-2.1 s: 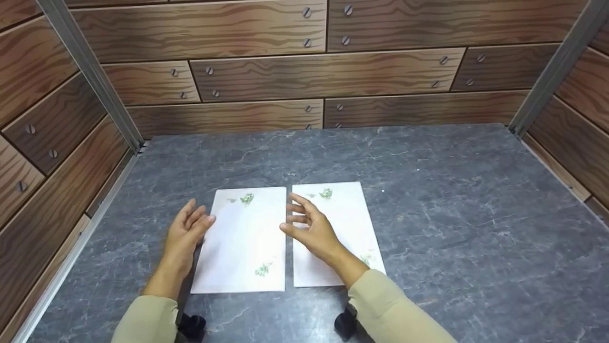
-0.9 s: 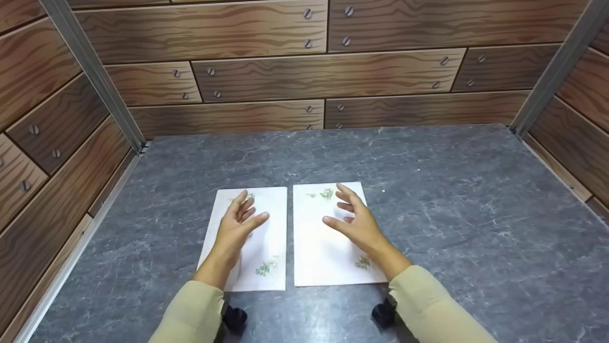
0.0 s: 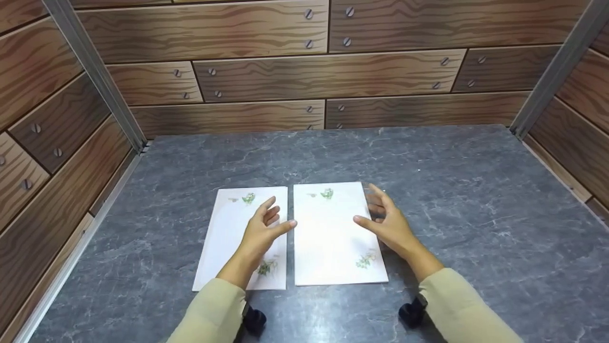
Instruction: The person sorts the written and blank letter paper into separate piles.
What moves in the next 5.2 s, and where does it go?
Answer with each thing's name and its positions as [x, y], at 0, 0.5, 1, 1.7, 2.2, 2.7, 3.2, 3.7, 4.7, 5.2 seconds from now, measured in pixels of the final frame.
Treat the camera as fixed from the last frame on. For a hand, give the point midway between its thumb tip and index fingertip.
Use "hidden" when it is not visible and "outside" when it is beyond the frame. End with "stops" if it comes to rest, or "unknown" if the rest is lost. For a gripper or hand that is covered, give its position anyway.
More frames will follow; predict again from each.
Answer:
blank floral letter paper: [337, 232] [337, 232] [337, 232] [337, 232] [337, 231] [336, 231] [333, 225] [330, 221] [304, 221] [286, 223]
left hand: [294, 213] [303, 219] [305, 224] [306, 225] [305, 223] [305, 225] [301, 225] [299, 221] [273, 221] [258, 224]
right hand: [369, 205] [379, 209] [380, 215] [377, 219] [377, 218] [379, 218] [377, 221] [375, 217] [349, 216] [333, 218]

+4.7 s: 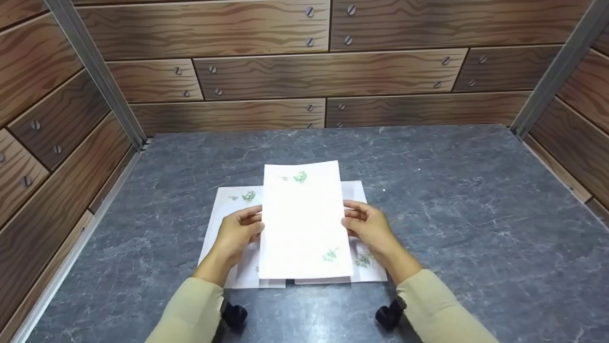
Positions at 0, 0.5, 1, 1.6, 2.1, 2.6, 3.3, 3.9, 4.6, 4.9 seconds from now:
blank floral letter paper: [304, 219] [286, 222] [271, 222] [254, 226] [246, 228] [245, 231] stops
left hand: [273, 219] [258, 222] [242, 221] [225, 222] [219, 224] [218, 228] [216, 228] [214, 228] [206, 209] [205, 206]
right hand: [349, 215] [333, 217] [319, 217] [303, 219] [296, 222] [294, 223] [296, 223] [296, 221] [291, 212] [294, 206]

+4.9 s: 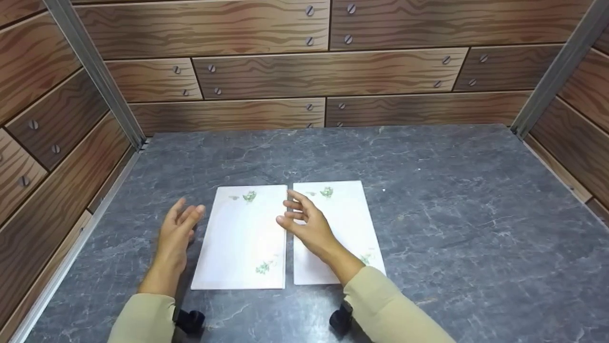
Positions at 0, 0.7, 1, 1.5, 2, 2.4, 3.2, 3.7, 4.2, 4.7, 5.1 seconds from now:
left hand: [204, 206] [230, 199] [248, 197] [272, 199] [289, 205] [302, 210] [307, 222] stops
right hand: [293, 206] [318, 197] [329, 194] [346, 194] [362, 195] [372, 197] [381, 211] [380, 215] stops

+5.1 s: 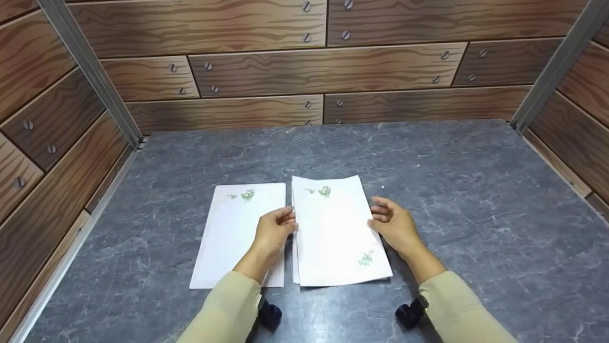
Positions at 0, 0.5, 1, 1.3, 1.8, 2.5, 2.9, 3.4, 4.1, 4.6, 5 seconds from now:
blank floral letter paper: [336, 230] [335, 229] [330, 223] [324, 220] [307, 217] [282, 221] [270, 223] [255, 228] [243, 231] stops
left hand: [304, 220] [304, 219] [298, 213] [292, 211] [276, 209] [253, 214] [242, 216] [227, 219] [216, 222] stops
right hand: [378, 213] [377, 213] [374, 211] [370, 209] [353, 206] [330, 209] [320, 211] [305, 215] [293, 218] stops

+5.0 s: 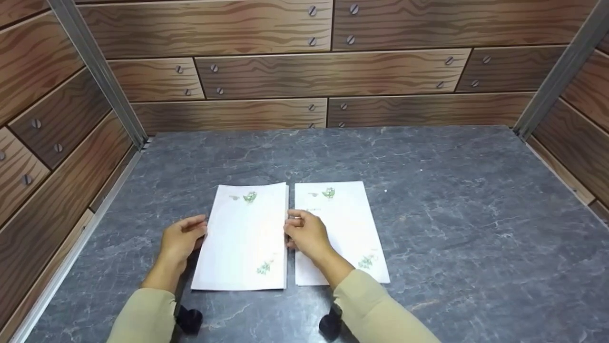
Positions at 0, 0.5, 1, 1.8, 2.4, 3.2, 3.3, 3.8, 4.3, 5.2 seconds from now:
left hand: [218, 225] [217, 224] [215, 220] [223, 212] [252, 211] [292, 214] [296, 214] [306, 219] [306, 224] [308, 225]
right hand: [297, 221] [299, 221] [295, 216] [302, 208] [326, 204] [360, 203] [364, 203] [376, 208] [380, 214] [379, 218]

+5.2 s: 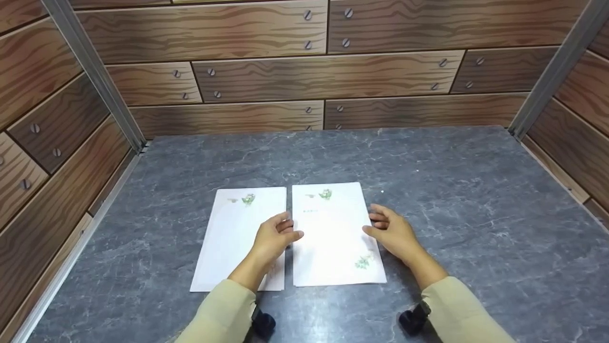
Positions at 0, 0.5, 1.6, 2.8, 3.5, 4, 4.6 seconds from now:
written floral letter paper: [336, 232] [336, 232] [338, 227] [377, 226] [398, 227] [410, 228] [420, 228]
left hand: [305, 226] [305, 223] [307, 228] [345, 227] [365, 228] [375, 229] [384, 231]
right hand: [376, 219] [376, 217] [380, 218] [418, 217] [437, 219] [446, 219] [455, 219]

